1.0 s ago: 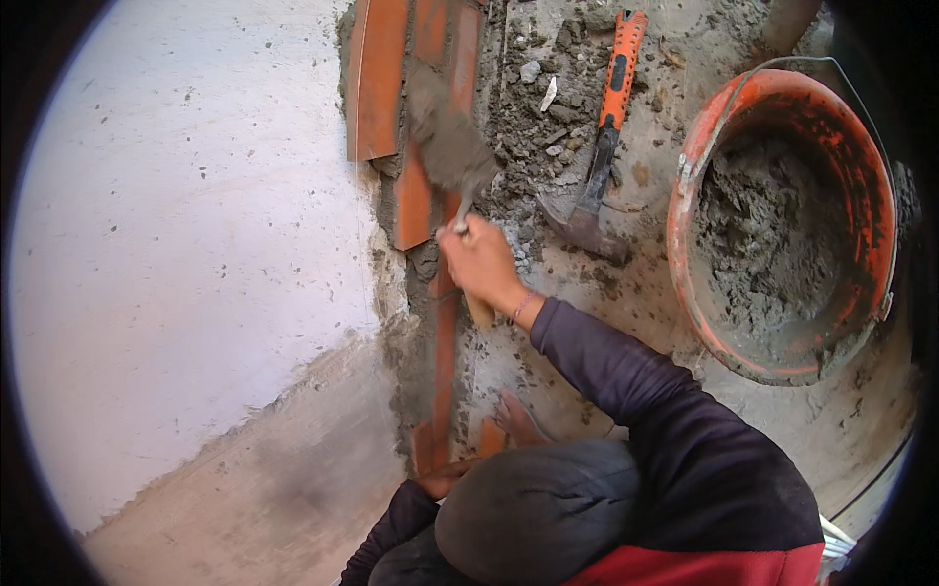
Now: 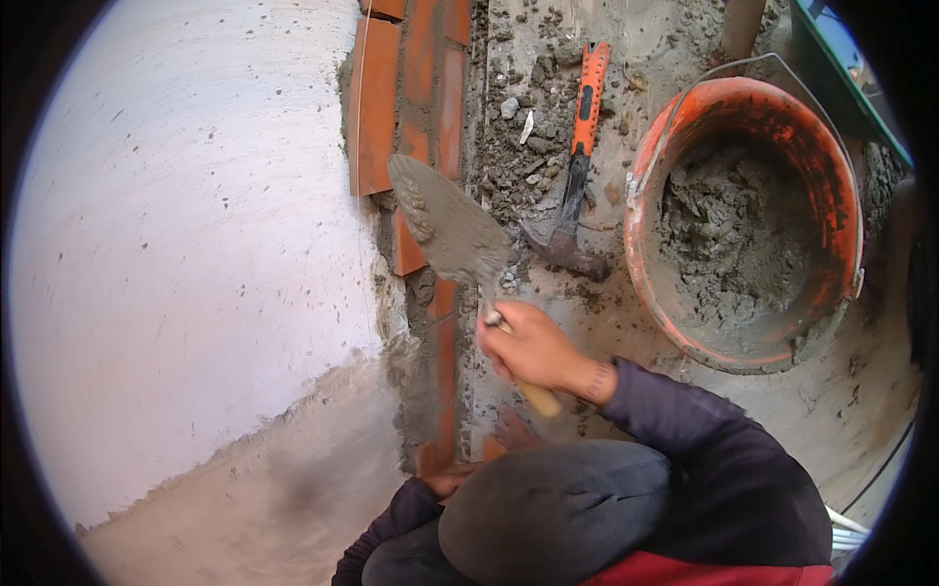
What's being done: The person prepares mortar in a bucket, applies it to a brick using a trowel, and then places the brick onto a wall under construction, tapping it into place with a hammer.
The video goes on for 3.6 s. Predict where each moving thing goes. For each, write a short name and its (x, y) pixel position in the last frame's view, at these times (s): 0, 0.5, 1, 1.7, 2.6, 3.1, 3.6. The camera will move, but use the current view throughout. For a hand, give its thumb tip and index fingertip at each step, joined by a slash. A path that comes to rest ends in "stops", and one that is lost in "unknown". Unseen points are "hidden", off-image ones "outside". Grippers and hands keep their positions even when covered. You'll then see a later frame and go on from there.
steel trowel with wooden handle: (464, 246) (776, 296) (765, 345) hidden outside outside outside
right hand: (484, 334)/(486, 338) (767, 417)/(777, 398) (773, 412)/(781, 390) (871, 292)/(875, 275) outside outside outside

